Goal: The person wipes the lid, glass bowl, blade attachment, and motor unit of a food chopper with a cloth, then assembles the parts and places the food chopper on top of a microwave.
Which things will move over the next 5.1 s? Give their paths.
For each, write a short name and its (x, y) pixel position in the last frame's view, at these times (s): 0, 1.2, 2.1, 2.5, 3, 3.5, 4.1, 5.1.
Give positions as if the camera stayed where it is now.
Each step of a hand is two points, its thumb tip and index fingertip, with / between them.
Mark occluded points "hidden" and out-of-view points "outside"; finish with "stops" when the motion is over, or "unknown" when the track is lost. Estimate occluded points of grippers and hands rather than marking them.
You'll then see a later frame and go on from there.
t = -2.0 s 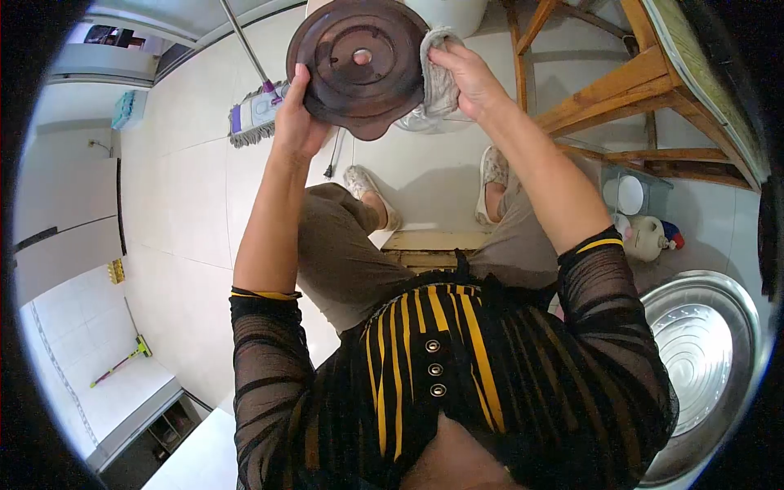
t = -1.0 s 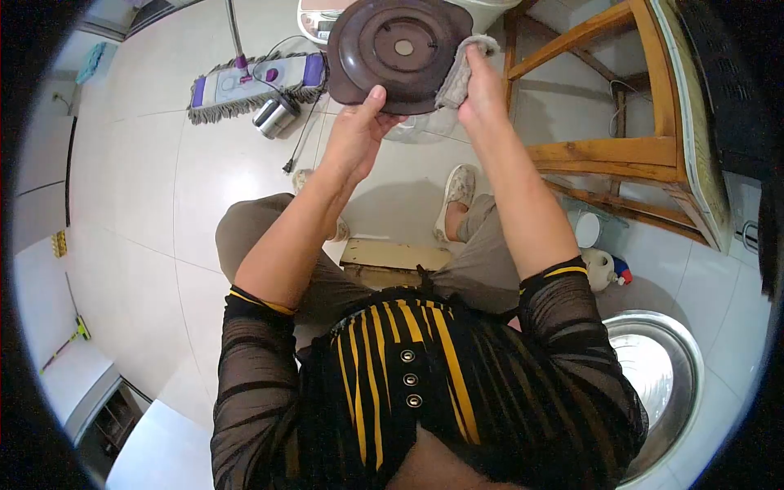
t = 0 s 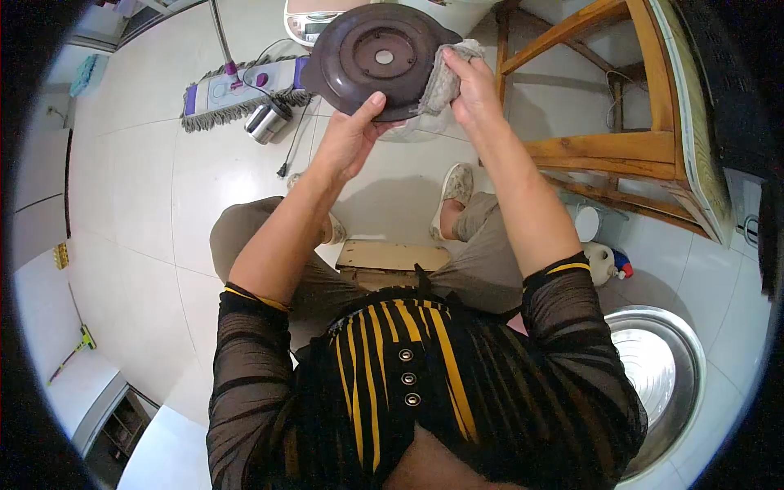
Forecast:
dark brown round chopper lid: (382, 61) (378, 66) (381, 66) (400, 65) (394, 67) (413, 95) (368, 61) (405, 100)
gray cleaning cloth: (443, 80) (445, 95) (435, 99) (450, 90) (452, 86) (474, 57) (446, 64) (470, 60)
left hand: (382, 91)/(386, 76) (358, 89)/(365, 78) (369, 95)/(378, 83) (372, 88)/(377, 72) (380, 97)/(384, 83) (384, 116)/(390, 109) (355, 81)/(358, 66) (375, 110)/(382, 98)
right hand: (449, 47)/(445, 46) (437, 64)/(432, 65) (430, 67)/(426, 63) (464, 56)/(458, 58) (464, 47)/(456, 49) (467, 50)/(458, 46) (456, 56)/(449, 44) (449, 56)/(442, 48)

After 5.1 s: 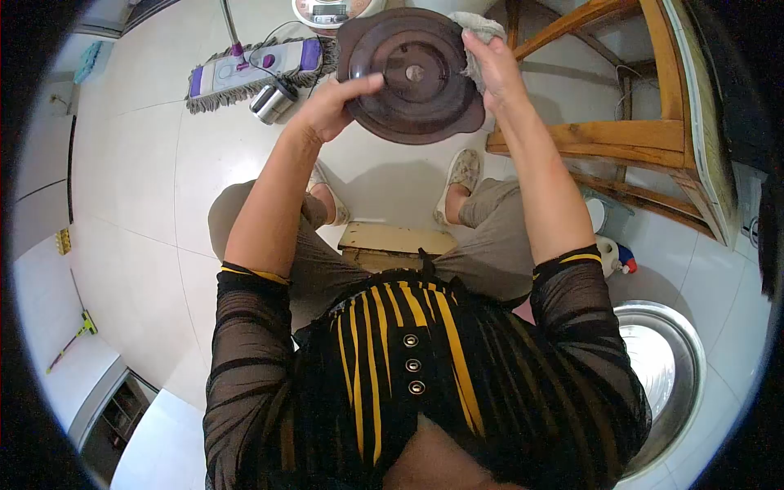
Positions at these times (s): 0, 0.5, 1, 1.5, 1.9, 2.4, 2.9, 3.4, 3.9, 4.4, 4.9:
dark brown round chopper lid: (413, 76) (378, 51) (374, 61) (389, 47) (415, 39) (389, 61) (392, 63) (394, 80) (387, 93) (385, 88) (382, 75)
gray cleaning cloth: (479, 39) (479, 37) (419, 59) (419, 82) (450, 100) (435, 120) (432, 129) (422, 38) (406, 68) (403, 77) (431, 64)
left hand: (382, 84)/(389, 74) (355, 52)/(364, 44) (370, 65)/(374, 56) (384, 82)/(400, 50) (358, 77)/(370, 30) (319, 48)/(344, 43) (315, 42)/(354, 33) (352, 52)/(378, 52) (366, 63)/(385, 72) (358, 60)/(383, 72) (326, 52)/(358, 49)
right hand: (458, 34)/(451, 27) (469, 31)/(471, 33) (422, 87)/(419, 83) (458, 24)/(419, 27) (457, 40)/(451, 44) (435, 46)/(427, 52) (451, 40)/(435, 53) (414, 59)/(419, 58) (377, 102)/(392, 88) (377, 107)/(383, 84) (410, 69)/(423, 62)

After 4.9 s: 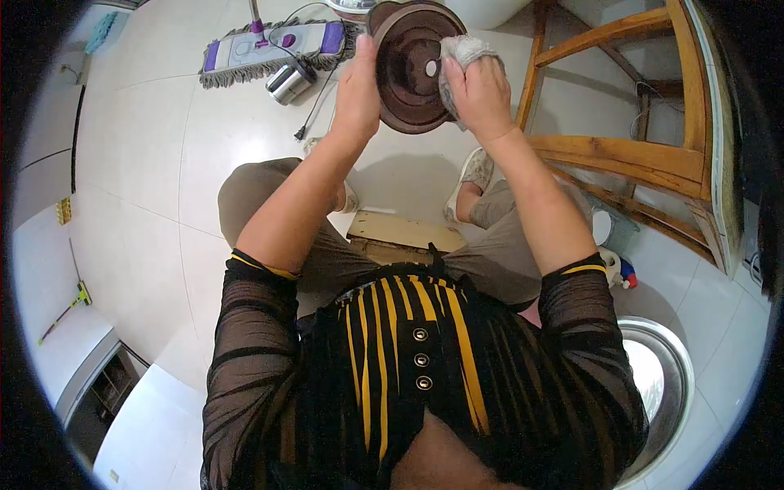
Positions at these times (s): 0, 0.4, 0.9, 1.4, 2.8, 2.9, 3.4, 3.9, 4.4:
dark brown round chopper lid: (418, 67) (395, 44) (415, 37) (398, 42) (405, 47) (406, 47) (404, 50) (395, 49) (421, 74)
gray cleaning cloth: (467, 62) (429, 81) (412, 73) (476, 72) (443, 67) (457, 77) (437, 64) (442, 68) (449, 58)
left hand: (363, 37)/(394, 37) (331, 33)/(360, 20) (357, 36)/(394, 30) (322, 24)/(355, 15) (341, 24)/(366, 17) (341, 24)/(365, 14) (345, 29)/(370, 24) (336, 33)/(363, 25) (397, 51)/(416, 59)
right hand: (445, 64)/(459, 59) (406, 100)/(415, 84) (399, 97)/(399, 74) (479, 46)/(468, 33) (437, 84)/(430, 67) (456, 69)/(447, 55) (425, 88)/(419, 63) (433, 89)/(428, 67) (447, 68)/(447, 50)

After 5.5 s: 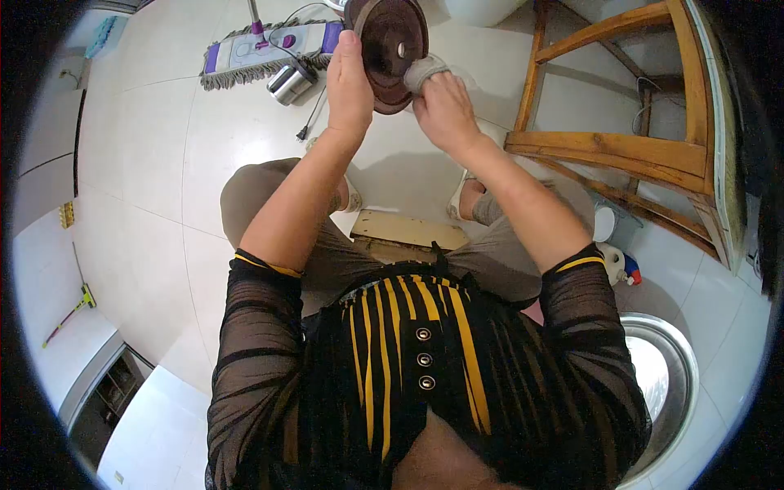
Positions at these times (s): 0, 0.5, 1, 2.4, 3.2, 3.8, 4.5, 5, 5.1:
dark brown round chopper lid: (390, 51) (412, 29) (428, 40) (323, 29) (423, 112) (427, 124) (422, 78) stops
gray cleaning cloth: (424, 73) (460, 56) (465, 109) (451, 151) (501, 108) (484, 144) (458, 113) stops
left hand: (348, 33)/(371, 25) (340, 17)/(370, 11) (390, 37)/(411, 34) (286, 31)/(299, 24) (401, 76)/(402, 72) (397, 120)/(395, 124) (390, 76)/(379, 62) stops
right hand: (420, 99)/(424, 88) (431, 67)/(438, 45) (501, 29)/(476, 28) (415, 122)/(424, 132) (492, 64)/(474, 74) (473, 108)/(469, 113) (462, 79)/(467, 87) (457, 81)/(465, 87) (456, 85)/(463, 91)

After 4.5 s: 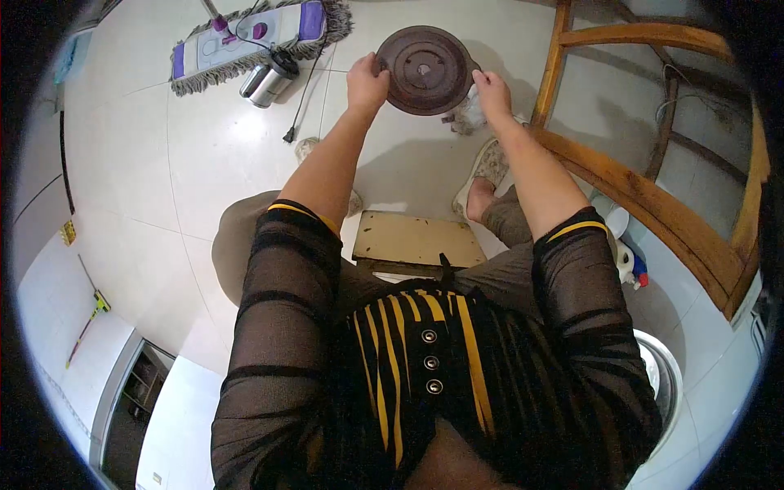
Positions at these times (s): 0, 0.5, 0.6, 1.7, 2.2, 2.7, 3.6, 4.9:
dark brown round chopper lid: (424, 71) (420, 73) (420, 73) (370, 87) (377, 181) (380, 209) (385, 251) (395, 243)
gray cleaning cloth: (468, 111) (466, 111) (466, 112) (439, 88) (469, 357) (445, 409) (487, 371) (616, 394)
glass chopper bowl with white blade: hidden hidden hidden (395, 64) (454, 253) (449, 287) (442, 327) (479, 350)
left hand: (383, 71)/(369, 53) (384, 74)/(370, 56) (381, 74)/(369, 57) (316, 76)/(341, 68) (380, 103)/(392, 130) unknown
right hand: (473, 71)/(479, 79) (467, 72)/(477, 77) (465, 74)/(474, 79) (414, 97)/(433, 86) (403, 371)/(410, 369) (428, 420)/(429, 416) (481, 387)/(478, 352) (702, 419)/(713, 382)

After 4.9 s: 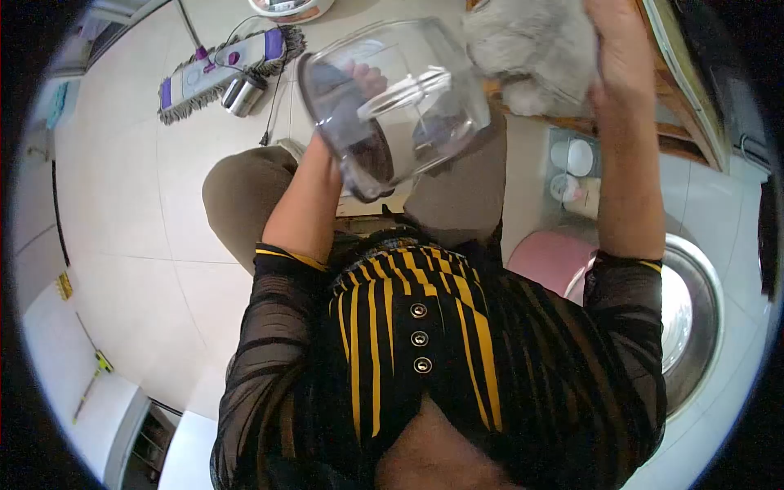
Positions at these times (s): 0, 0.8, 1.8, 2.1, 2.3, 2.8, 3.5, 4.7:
dark brown round chopper lid: (344, 131) (402, 136) (388, 160) (384, 156) (377, 148) (395, 110) (444, 112) (423, 45)
gray cleaning cloth: (533, 51) (468, 40) (371, 92) (424, 54) (435, 45) (482, 74) (580, 51) (548, 79)
glass chopper bowl with white blade: (401, 100) (474, 107) (454, 159) (452, 135) (443, 120) (437, 59) (501, 25) (532, 86)
left hand: (352, 62)/(356, 82) (334, 29)/(362, 49) (347, 17)/(376, 50) (337, 30)/(367, 64) (331, 38)/(356, 63) (328, 50)/(350, 64) (318, 90)/(366, 69) (355, 92)/(362, 101)
right hand: outside (413, 27)/(411, 28) (407, 121)/(384, 88) (411, 61)/(400, 64) (449, 32)/(430, 47) (495, 27)/(461, 24) (586, 86)/(570, 50) outside

